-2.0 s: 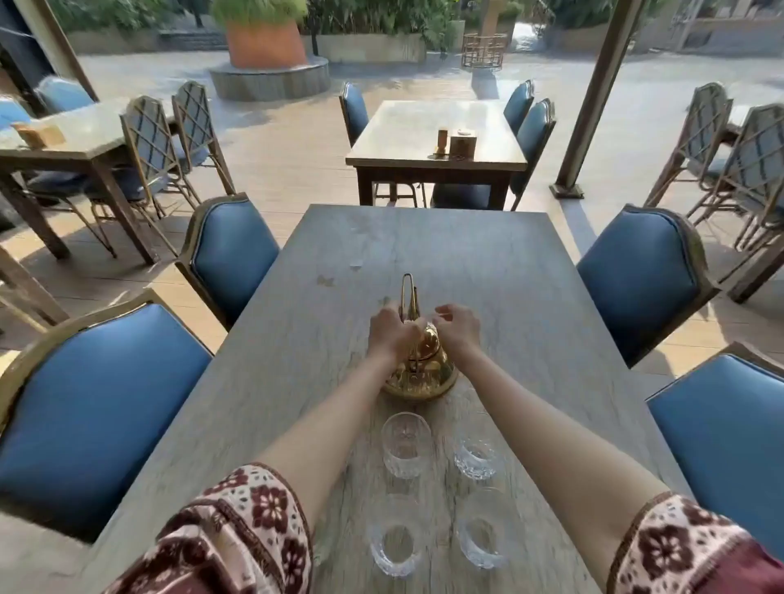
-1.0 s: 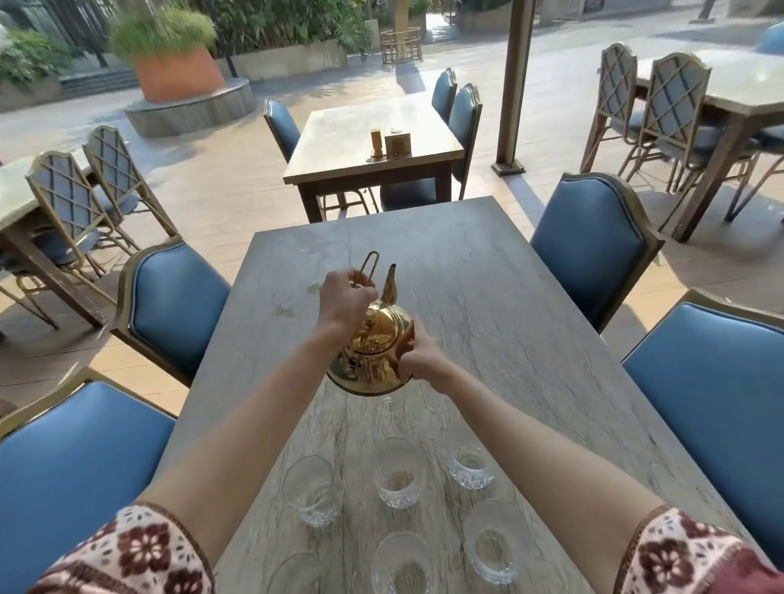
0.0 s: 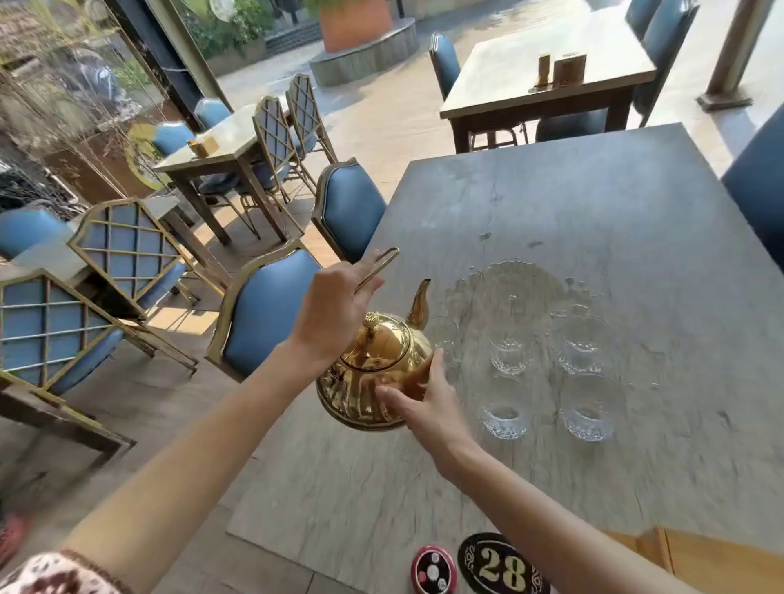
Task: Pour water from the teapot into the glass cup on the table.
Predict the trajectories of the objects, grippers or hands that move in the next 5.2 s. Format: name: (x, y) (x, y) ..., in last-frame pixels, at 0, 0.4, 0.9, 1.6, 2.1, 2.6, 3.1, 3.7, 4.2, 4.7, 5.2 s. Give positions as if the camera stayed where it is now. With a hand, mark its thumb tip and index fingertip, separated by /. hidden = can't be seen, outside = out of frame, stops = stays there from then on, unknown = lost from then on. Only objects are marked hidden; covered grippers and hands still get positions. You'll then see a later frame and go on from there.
golden teapot: (374, 374) (331, 435) (352, 480) (328, 477) (330, 469) (324, 463) (318, 461) (314, 464) (312, 463) (314, 470) (313, 454)
left hand: (382, 276)/(378, 239) (361, 323)/(356, 287) (370, 359)/(365, 328) (373, 352)/(372, 333) (403, 357)/(400, 345) (406, 356)/(401, 350) (407, 351)/(403, 344) (404, 353)/(399, 347) (401, 353)/(393, 348) (395, 362)/(390, 356) (377, 327)/(379, 314)
right hand: (368, 388)/(433, 344) (325, 435)/(376, 404) (367, 465)/(418, 435) (336, 472)/(407, 440) (343, 459)/(406, 451) (340, 452)/(372, 458) (331, 448)/(357, 460) (329, 449)/(357, 461) (330, 449)/(358, 458) (329, 458)/(363, 465) (318, 446)/(370, 437)

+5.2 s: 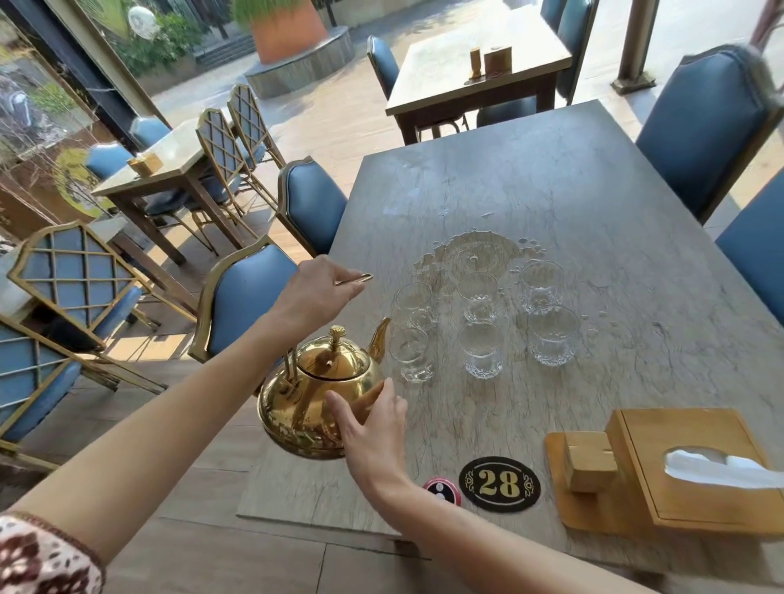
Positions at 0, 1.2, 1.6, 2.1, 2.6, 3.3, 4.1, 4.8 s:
golden teapot: (321, 399) (329, 329) (325, 324) (323, 323) (322, 323) (325, 325) (351, 329) (383, 357)
left hand: (363, 278)/(362, 270) (378, 236)/(372, 240) (382, 235)/(374, 238) (386, 235)/(377, 236) (388, 235)/(377, 239) (390, 235)/(381, 237) (367, 216)/(364, 205) (436, 241)/(434, 231)
right hand: (325, 389)/(369, 383) (338, 307)/(364, 328) (335, 301)/(364, 324) (336, 300)/(360, 325) (338, 300)/(359, 326) (341, 301)/(361, 327) (352, 323)/(399, 303) (387, 352)/(443, 325)

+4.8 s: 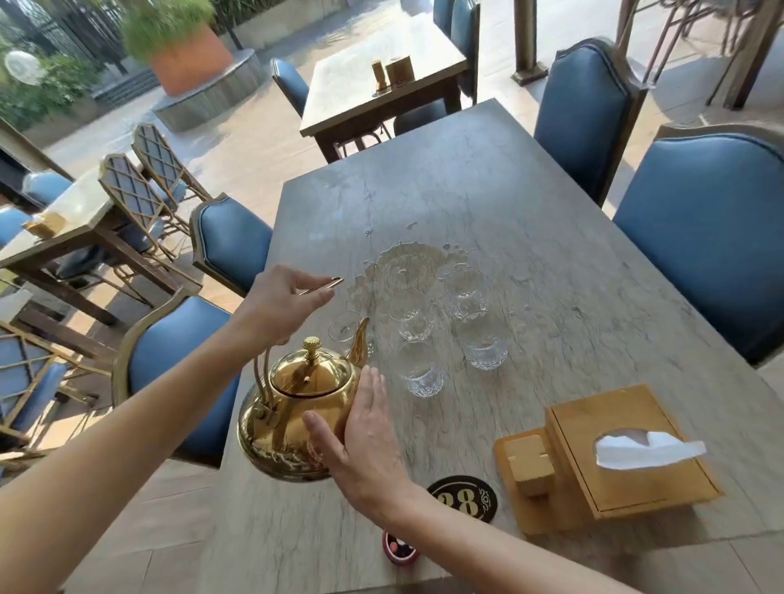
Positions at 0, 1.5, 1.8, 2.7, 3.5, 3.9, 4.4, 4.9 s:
golden teapot: (303, 415) (305, 421) (304, 422) (297, 416) (299, 422) (296, 419) (342, 381) (362, 364)
left hand: (334, 282)/(334, 269) (385, 312)/(379, 311) (385, 313)/(378, 313) (388, 312)/(380, 313) (386, 319)/(379, 318) (368, 295)/(371, 283) (431, 272)/(428, 265) (464, 277)/(455, 270)
right hand: (304, 410)/(366, 361) (301, 413)/(360, 391) (299, 414)/(357, 392) (295, 405)/(343, 400) (291, 414)/(340, 407) (283, 423)/(355, 372) (329, 382)/(397, 352) (358, 351)/(407, 354)

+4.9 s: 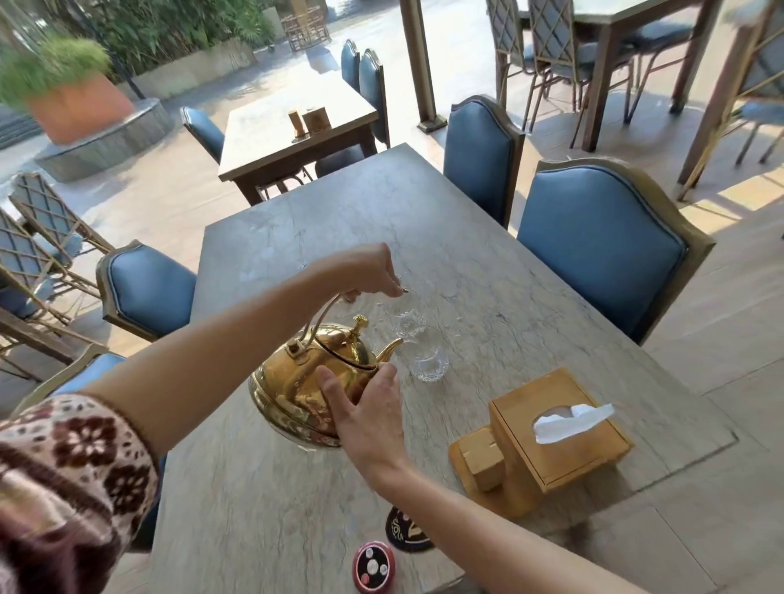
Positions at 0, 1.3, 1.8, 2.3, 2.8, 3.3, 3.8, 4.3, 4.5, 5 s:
golden teapot: (314, 386) (305, 387) (309, 390) (312, 391) (320, 394) (319, 353) (318, 341) (321, 327) stops
left hand: (401, 291)/(392, 288) (393, 292)/(384, 292) (395, 296)/(388, 293) (397, 298)/(380, 298) (366, 273)/(363, 265) (358, 240)/(352, 239) (373, 247)/(364, 246) stops
right hand: (311, 370)/(358, 370) (308, 366)/(347, 367) (310, 369)/(348, 369) (318, 371)/(355, 369) (308, 392)/(381, 338) (309, 352)/(386, 307) (318, 315)/(366, 317) (330, 294)/(364, 313) (327, 298)/(367, 313) (330, 295)/(369, 309)

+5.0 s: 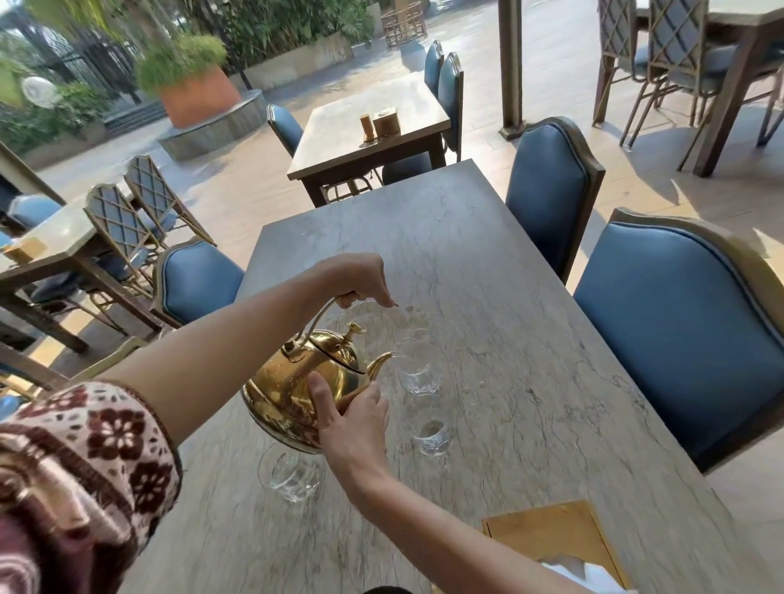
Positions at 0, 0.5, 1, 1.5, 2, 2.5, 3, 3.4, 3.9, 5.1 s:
golden teapot: (305, 391) (300, 391) (306, 381) (303, 381) (304, 384) (304, 397) (251, 393) (219, 428) (228, 421) (247, 406)
left hand: (391, 303)/(380, 301) (383, 305)/(375, 297) (395, 298)/(378, 294) (391, 299)/(381, 294) (393, 300)/(383, 296) (354, 286)/(358, 277) (274, 277)/(280, 264) (292, 322)/(294, 318) (318, 326)/(316, 323) (332, 319)/(326, 313)
right hand: (305, 372)/(367, 372) (303, 372)/(363, 371) (305, 362)/(357, 363) (306, 361)/(364, 364) (298, 368)/(350, 372) (286, 397)/(368, 360) (229, 412)/(320, 349) (194, 434)/(286, 404) (211, 416)/(269, 421) (244, 395)/(292, 409)

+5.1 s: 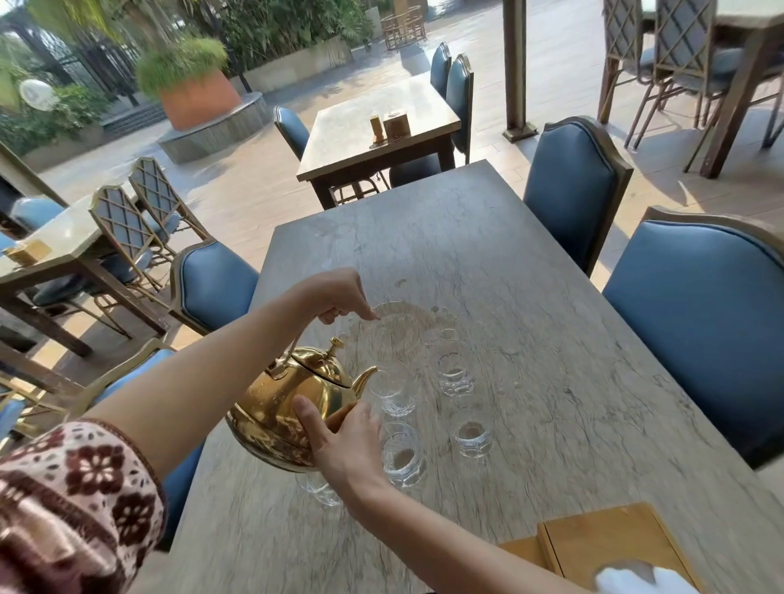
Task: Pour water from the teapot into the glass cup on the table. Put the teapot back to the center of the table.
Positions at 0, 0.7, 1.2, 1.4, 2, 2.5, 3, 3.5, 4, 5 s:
golden teapot: (292, 408) (286, 407) (286, 406) (287, 404) (289, 402) (286, 404) (283, 420) (255, 427) (247, 378) (370, 318)
left hand: (372, 318)/(365, 312) (369, 320)/(359, 315) (370, 321)/(358, 317) (370, 319)/(357, 315) (374, 317)/(362, 315) (371, 319)/(355, 314) (362, 327)/(348, 325) (310, 309)/(311, 302) (235, 268)/(234, 253) (345, 256)/(348, 269)
right hand: (295, 396)/(335, 410) (289, 393)/(326, 410) (283, 385)/(316, 412) (288, 385)/(327, 404) (287, 384)/(342, 387) (290, 390)/(341, 387) (284, 409)/(337, 400) (236, 431)/(319, 387) (243, 398)/(287, 336) (392, 327)/(390, 292)

